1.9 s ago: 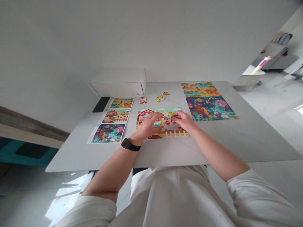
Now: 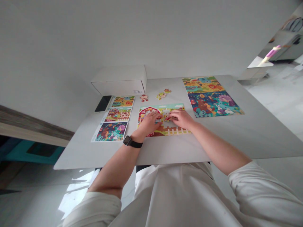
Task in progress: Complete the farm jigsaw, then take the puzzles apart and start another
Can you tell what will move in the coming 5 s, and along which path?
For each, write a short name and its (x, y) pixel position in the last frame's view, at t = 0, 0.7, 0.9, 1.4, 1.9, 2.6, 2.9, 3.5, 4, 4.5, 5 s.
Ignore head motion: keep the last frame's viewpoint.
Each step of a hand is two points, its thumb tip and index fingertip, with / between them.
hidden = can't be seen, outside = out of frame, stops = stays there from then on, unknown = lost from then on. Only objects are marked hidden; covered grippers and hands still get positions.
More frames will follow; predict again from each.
left hand: (161, 122)/(163, 119) (161, 123)/(164, 121) (161, 124)/(164, 121) (161, 125)/(164, 122) (164, 127)/(168, 121) (162, 124)/(166, 119) (164, 128)/(167, 121) (149, 111)/(153, 111) (145, 109)/(144, 102) stops
right hand: (172, 119)/(167, 119) (170, 119)/(166, 118) (170, 119)/(166, 119) (171, 120)/(166, 119) (177, 116)/(170, 117) (176, 119)/(168, 120) (175, 120)/(168, 121) (174, 113)/(176, 116) (176, 96)/(174, 93) (169, 93)/(168, 90) (169, 94)/(170, 89)

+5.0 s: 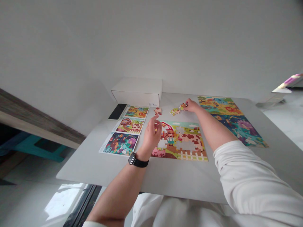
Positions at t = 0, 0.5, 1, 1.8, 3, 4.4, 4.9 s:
orange and yellow jigsaw piece: (184, 105) (191, 117) (188, 135) (171, 135) (162, 140) stops
left hand: (160, 124)/(159, 117) (162, 125)/(162, 118) (172, 132)/(172, 129) (169, 132)/(168, 126) (161, 140)/(160, 137) (157, 140)/(156, 138) (156, 141)/(155, 138)
right hand: (184, 110)/(185, 105) (190, 117)/(194, 114) (190, 138)/(192, 131) (187, 138)/(188, 131) (185, 140)/(184, 135) (169, 148)/(164, 147) (168, 150)/(164, 148)

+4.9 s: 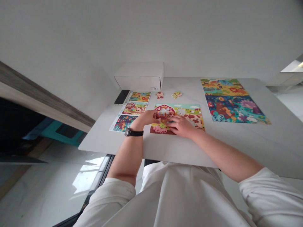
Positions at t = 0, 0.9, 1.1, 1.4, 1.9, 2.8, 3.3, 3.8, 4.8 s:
lime green jigsaw piece: (178, 94) (178, 94) (178, 94) (178, 94) (178, 93) (187, 98) (188, 113) (182, 117) (180, 118)
left hand: (158, 122)/(157, 119) (159, 106)/(161, 109) (158, 101)/(159, 110) (158, 101)/(160, 104) (159, 105)/(156, 95) (164, 106)/(165, 101) (173, 111)/(169, 117) (180, 118)/(174, 122) (177, 118)/(173, 119)
right hand: (169, 128)/(166, 127) (180, 116)/(177, 117) (185, 109)/(182, 111) (191, 102)/(188, 101) (179, 96)/(181, 94) (191, 104)/(190, 97) (193, 120)/(191, 112) (189, 122)/(185, 113) (187, 122)/(184, 120)

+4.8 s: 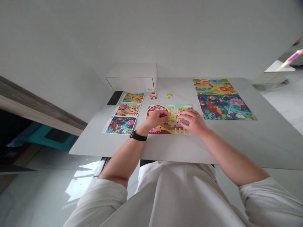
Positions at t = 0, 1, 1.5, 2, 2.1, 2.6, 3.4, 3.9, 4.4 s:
left hand: (169, 118)/(167, 119) (165, 123)/(169, 121) (168, 126)/(169, 126) (168, 126)/(169, 126) (168, 126)/(169, 126) (169, 127)/(174, 128) (145, 98)/(150, 112) (144, 97)/(152, 102) (143, 97)/(147, 101)
right hand: (179, 122)/(177, 119) (178, 125)/(176, 124) (178, 126)/(175, 125) (178, 126)/(175, 126) (178, 126)/(175, 126) (179, 127)/(176, 128) (188, 109)/(190, 112) (181, 98)/(178, 97) (171, 98)/(168, 94)

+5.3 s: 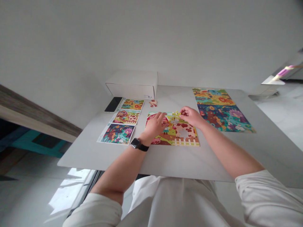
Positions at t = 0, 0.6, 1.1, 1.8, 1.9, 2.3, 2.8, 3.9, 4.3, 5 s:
yellow-green patterned jigsaw piece: (176, 115) (177, 122) (176, 121) (177, 120) (176, 121) (174, 122) stops
left hand: (166, 123)/(167, 115) (169, 126)/(173, 119) (168, 126)/(171, 118) (168, 124)/(170, 117) (169, 126)/(170, 119) (172, 128)/(172, 122) (172, 130)/(172, 123) (161, 120)/(161, 114) (154, 123)/(153, 113) (150, 116)/(148, 110)
right hand: (179, 117)/(180, 114) (178, 123)/(179, 121) (181, 120)/(180, 117) (181, 121)/(178, 119) (180, 122)/(178, 120) (178, 123)/(175, 121) (177, 122)/(173, 121) (178, 125)/(175, 125) (176, 122)/(175, 124) (153, 105)/(156, 103)

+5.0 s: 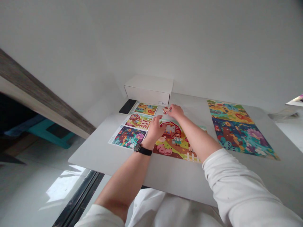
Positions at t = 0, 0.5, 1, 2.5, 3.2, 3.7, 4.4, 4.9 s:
pink and brown cow jigsaw piece: (167, 110) (172, 112) (195, 138) (193, 140) stops
left hand: (163, 123)/(162, 117) (175, 133)/(179, 131) (186, 140)/(187, 135) (187, 144)/(191, 139) stops
right hand: (166, 112)/(169, 110) (173, 114)/(175, 112) (196, 141)/(196, 136) (196, 144)/(195, 140) (204, 137)/(201, 140) (210, 133)/(204, 132) (203, 138)/(200, 135) (200, 146)/(197, 142)

